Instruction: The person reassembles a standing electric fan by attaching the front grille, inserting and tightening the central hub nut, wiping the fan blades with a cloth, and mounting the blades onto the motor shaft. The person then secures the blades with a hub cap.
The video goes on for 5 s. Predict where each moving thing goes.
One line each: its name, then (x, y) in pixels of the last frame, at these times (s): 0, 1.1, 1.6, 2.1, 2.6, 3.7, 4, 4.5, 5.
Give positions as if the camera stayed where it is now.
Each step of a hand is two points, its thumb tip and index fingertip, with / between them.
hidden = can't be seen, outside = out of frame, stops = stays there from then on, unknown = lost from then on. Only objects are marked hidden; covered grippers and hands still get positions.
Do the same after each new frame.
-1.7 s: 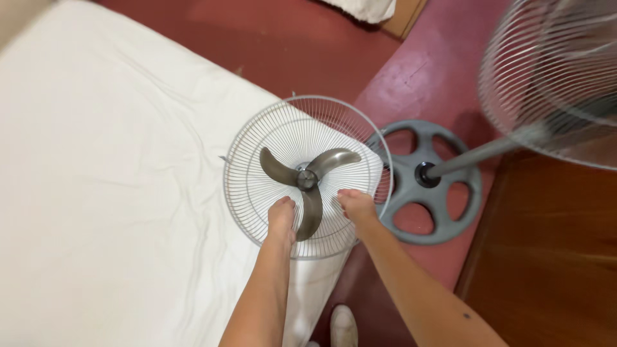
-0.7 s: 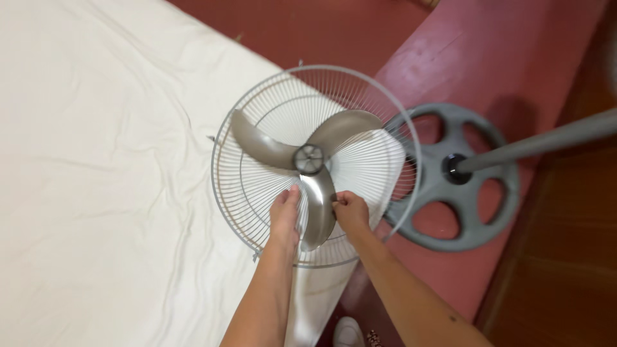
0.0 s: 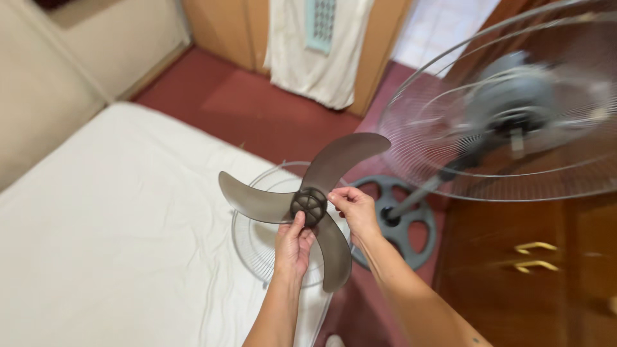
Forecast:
three-blade dark translucent fan propeller: (308, 205) (612, 165) outside hidden hidden outside outside outside outside
left hand: (302, 214)/(303, 206) (615, 174)/(604, 165) outside unknown
right hand: (331, 195)/(333, 196) outside outside unknown

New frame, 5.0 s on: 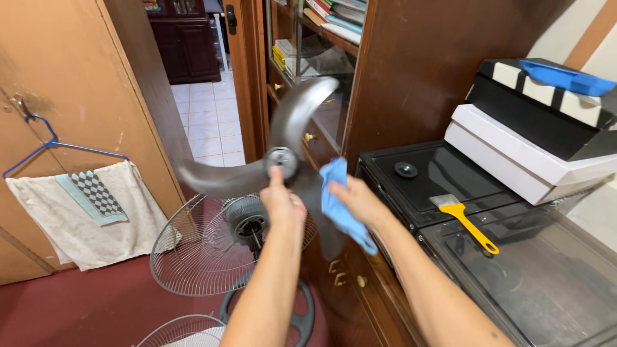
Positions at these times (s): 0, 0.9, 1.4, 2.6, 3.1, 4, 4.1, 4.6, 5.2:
three-blade dark translucent fan propeller: (281, 164) (307, 194) (332, 229) (311, 216) (271, 252) (270, 279) (270, 279) (276, 282) (278, 276)
light blue cloth: (340, 202) (358, 182) (363, 160) (448, 171) (448, 171) (448, 171) (448, 171) hidden hidden
left hand: (274, 166)/(280, 171) (306, 195)/(298, 186) (332, 228)/(337, 213) (305, 225)/(310, 206) (266, 261)/(263, 236) (259, 293)/(257, 306) (250, 281)/(254, 287) (251, 246)/(255, 248) (256, 247)/(256, 250)
right hand: (330, 189)/(324, 189) (355, 188)/(349, 183) (369, 146)/(369, 138) (321, 215)/(313, 202) (278, 249)/(269, 236) (277, 282)/(278, 268) (277, 282)/(275, 267) (282, 285)/(279, 268) (284, 280)/(281, 264)

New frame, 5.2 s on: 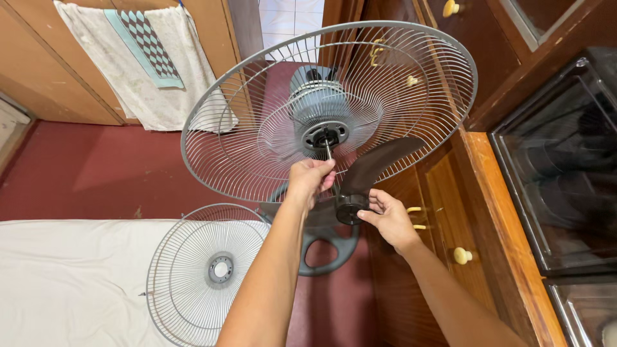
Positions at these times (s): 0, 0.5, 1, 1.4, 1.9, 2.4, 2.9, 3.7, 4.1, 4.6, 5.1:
three-blade dark translucent fan propeller: (352, 207) (357, 203) (357, 194) (350, 184) (338, 171) (335, 171) (334, 172) (336, 170) (337, 170) (336, 162) (335, 162)
left hand: (331, 162)/(331, 166) (333, 162)/(334, 168) (336, 164)/(337, 172) (319, 162)/(322, 165) (333, 188)/(316, 162) (336, 187)/(331, 171) (335, 187)/(330, 172) (337, 186)/(330, 173) (337, 184)/(329, 173) (334, 179)/(328, 162) (327, 179)/(320, 146)
right hand: (360, 215)/(359, 194) (366, 208)/(364, 186) (368, 200)/(364, 176) (361, 188)/(362, 162) (347, 178)/(343, 154) (348, 184)/(343, 160) (346, 186)/(336, 159) (350, 183)/(345, 156) (350, 182)/(346, 155) (347, 174)/(351, 152) (344, 173)/(347, 150)

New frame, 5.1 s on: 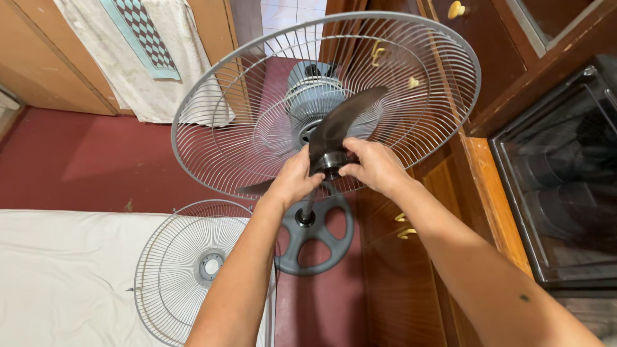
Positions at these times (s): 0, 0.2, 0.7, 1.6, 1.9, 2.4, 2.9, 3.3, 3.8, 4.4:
three-blade dark translucent fan propeller: (332, 161) (328, 157) (326, 157) (332, 168) (334, 166) (337, 165) (336, 159) (337, 151) (334, 145) (338, 150)
left hand: (323, 177)/(317, 144) (323, 171)/(316, 139) (322, 172)/(321, 143) (312, 165)/(322, 149) (324, 144)/(322, 152) (318, 155)/(323, 148) (329, 174)/(323, 146) (328, 164)/(322, 136) (325, 159)/(309, 140) (326, 167)/(315, 160)
right hand: (341, 173)/(345, 149) (340, 165)/(344, 140) (338, 168)/(342, 144) (344, 175)/(352, 152) (338, 177)/(353, 150) (342, 172)/(353, 148) (350, 171)/(354, 146) (352, 162)/(354, 136) (349, 157)/(351, 129) (352, 172)/(357, 147)

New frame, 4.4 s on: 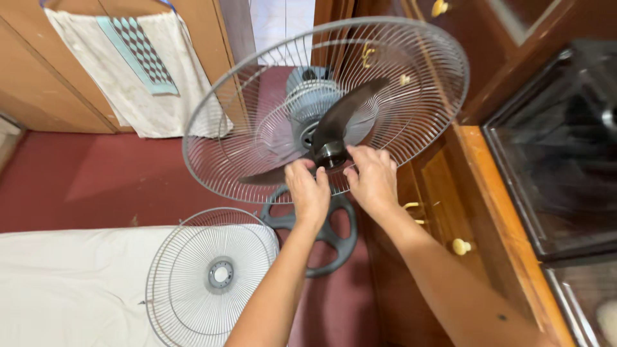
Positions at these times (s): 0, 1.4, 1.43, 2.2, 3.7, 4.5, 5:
round dark hub cap: hidden outside outside (410, 145) (329, 176) stops
left hand: (322, 169)/(311, 164) (606, 88)/(596, 97) (602, 87)/(592, 96) (400, 136)/(402, 136) (319, 165)/(308, 150) (323, 165)/(313, 152) (323, 165)/(314, 153)
right hand: (347, 172)/(349, 149) outside outside (423, 143)/(423, 129) (324, 179)/(335, 178) (339, 172)/(335, 177) (341, 173)/(334, 178)

